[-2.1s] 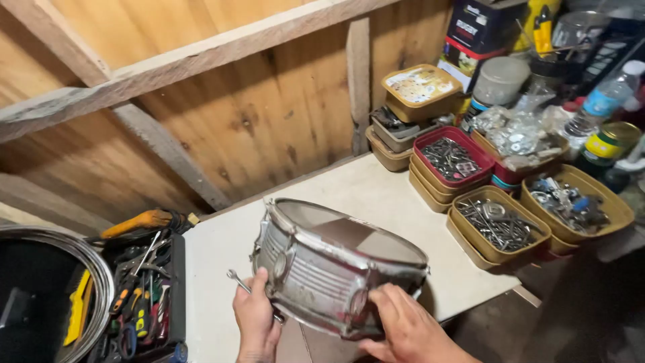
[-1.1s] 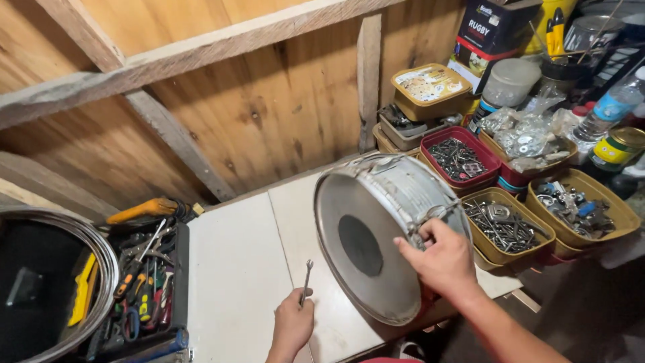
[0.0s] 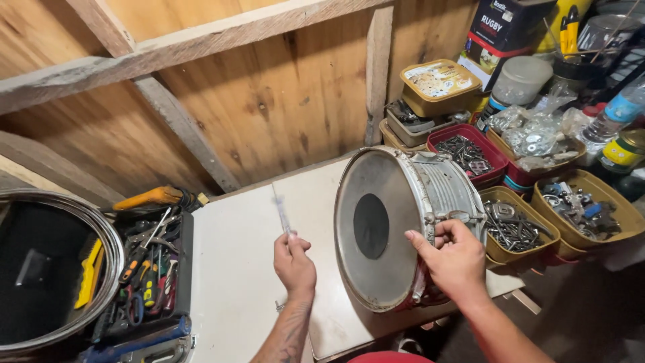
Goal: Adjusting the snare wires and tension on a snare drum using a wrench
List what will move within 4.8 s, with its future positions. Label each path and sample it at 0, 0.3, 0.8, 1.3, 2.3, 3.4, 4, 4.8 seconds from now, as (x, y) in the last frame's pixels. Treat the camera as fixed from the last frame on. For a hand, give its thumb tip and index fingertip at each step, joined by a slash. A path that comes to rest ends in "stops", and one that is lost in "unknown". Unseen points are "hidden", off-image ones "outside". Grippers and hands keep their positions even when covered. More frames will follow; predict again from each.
metal snare drum: (405, 228) (406, 229) (406, 229) (408, 228) (377, 231) (350, 246) (373, 239) (382, 232)
small silver wrench: (283, 218) (347, 240) (345, 240) (357, 248) (325, 244) (276, 257) (342, 265) (277, 283)
left hand: (291, 237)/(297, 236) (342, 256)/(347, 257) (348, 257)/(352, 266) (358, 263)/(364, 276) (329, 255)/(331, 260) (287, 249)/(287, 276) (333, 282)/(332, 296) (274, 300)/(265, 298)
right hand: (412, 234)/(434, 238) (410, 237)/(431, 239) (405, 239)/(427, 242) (411, 236)/(433, 240) (378, 263)/(387, 248) (405, 294)/(402, 292) (431, 303)/(435, 297) (407, 244)/(410, 234)

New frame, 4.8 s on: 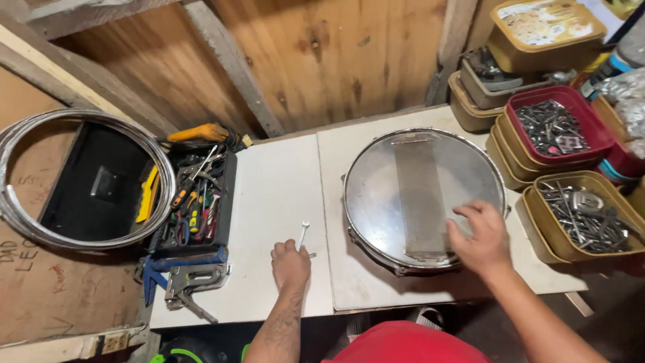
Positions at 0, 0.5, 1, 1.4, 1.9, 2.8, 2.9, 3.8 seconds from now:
T-shaped drum key: (312, 255) (324, 244) (353, 228) (356, 225) (351, 224) (347, 215) (351, 222) hidden
left hand: (302, 249)/(293, 245) (325, 250)/(321, 246) (347, 227)/(350, 229) (357, 222)/(345, 220) (350, 219)/(352, 215) (348, 214)/(350, 218) (346, 221)/(342, 224) (338, 219)/(332, 214)
right hand: (450, 221)/(456, 211) (424, 229)/(433, 211) stops

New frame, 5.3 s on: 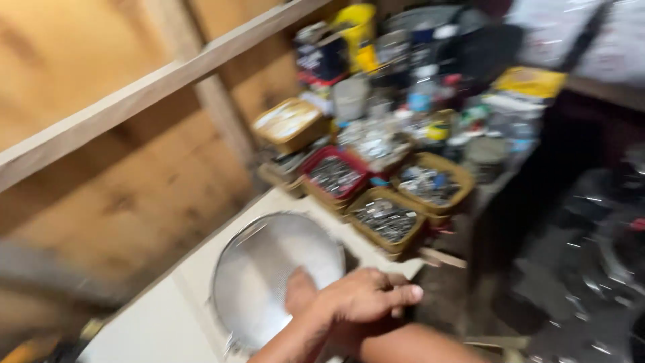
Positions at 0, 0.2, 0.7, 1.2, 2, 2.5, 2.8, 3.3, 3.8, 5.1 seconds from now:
left hand: (420, 293)/(407, 307) (455, 296)/(438, 316) (444, 301)/(459, 325) unknown
right hand: (328, 281)/(338, 276) (406, 259)/(416, 256) (485, 317)/(497, 311) (496, 336)/(509, 323) (318, 300)/(310, 278) (302, 298)/(302, 280) stops

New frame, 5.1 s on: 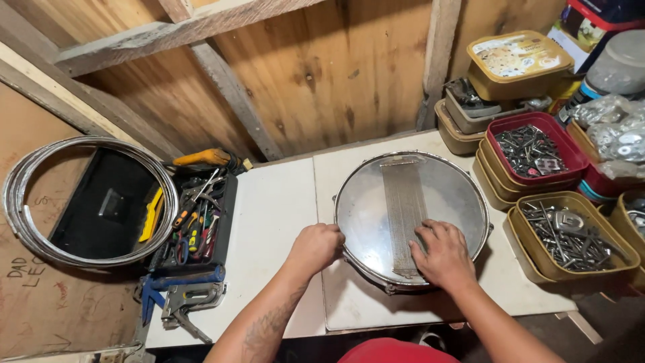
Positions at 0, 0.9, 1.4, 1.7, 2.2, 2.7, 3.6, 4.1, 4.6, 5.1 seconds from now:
T-shaped drum key: hidden (335, 242) (343, 240) (337, 240) (335, 237) (335, 242) (341, 239) (344, 238) (340, 230) (335, 241)
left hand: (340, 246)/(339, 247) (331, 248)/(331, 236) (340, 241)/(346, 237) (337, 251)/(337, 240) (332, 236)/(332, 229) (335, 247)/(332, 234) (342, 256)/(346, 238) (339, 232)/(340, 243) (346, 231)/(341, 234) (339, 247)/(335, 236)

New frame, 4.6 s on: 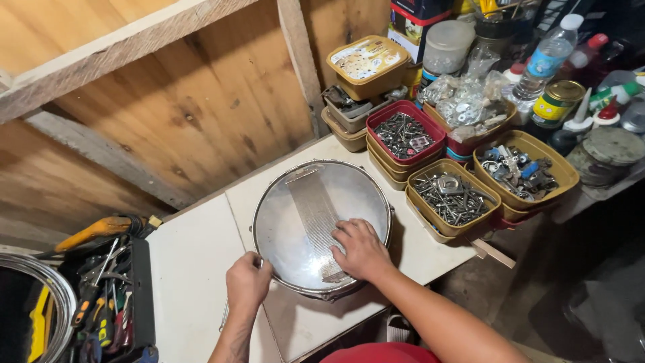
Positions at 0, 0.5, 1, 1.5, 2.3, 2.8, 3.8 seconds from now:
T-shaped drum key: (259, 263) (260, 276) (266, 276) (254, 275) (234, 295) (226, 297) hidden
metal tension rod: hidden hidden hidden hidden (249, 280) (241, 286) (341, 277)
left hand: (265, 263)/(261, 267) (265, 280)/(258, 270) (266, 276)/(260, 281) (259, 271)/(257, 273) (233, 286)/(239, 281) (224, 298)/(227, 286) (341, 284)/(334, 276)
right hand: (332, 248)/(333, 232) (332, 248)/(332, 234) (330, 249)/(332, 235) (330, 249)/(332, 235) (274, 289)/(271, 279) (256, 278)/(255, 274) (343, 283)/(342, 272)

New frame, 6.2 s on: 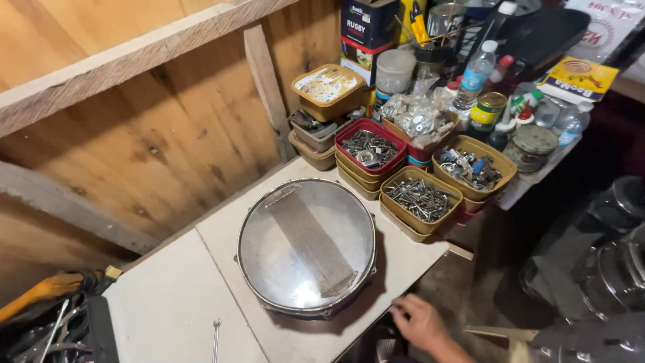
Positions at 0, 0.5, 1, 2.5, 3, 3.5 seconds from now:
T-shaped drum key: hidden hidden (299, 334) (242, 242) (240, 251) hidden
right hand: (391, 310)/(391, 304) (436, 200)/(436, 196) (432, 195)/(432, 199) (327, 281)/(320, 261) (327, 282)/(319, 260) (342, 268)/(338, 252)

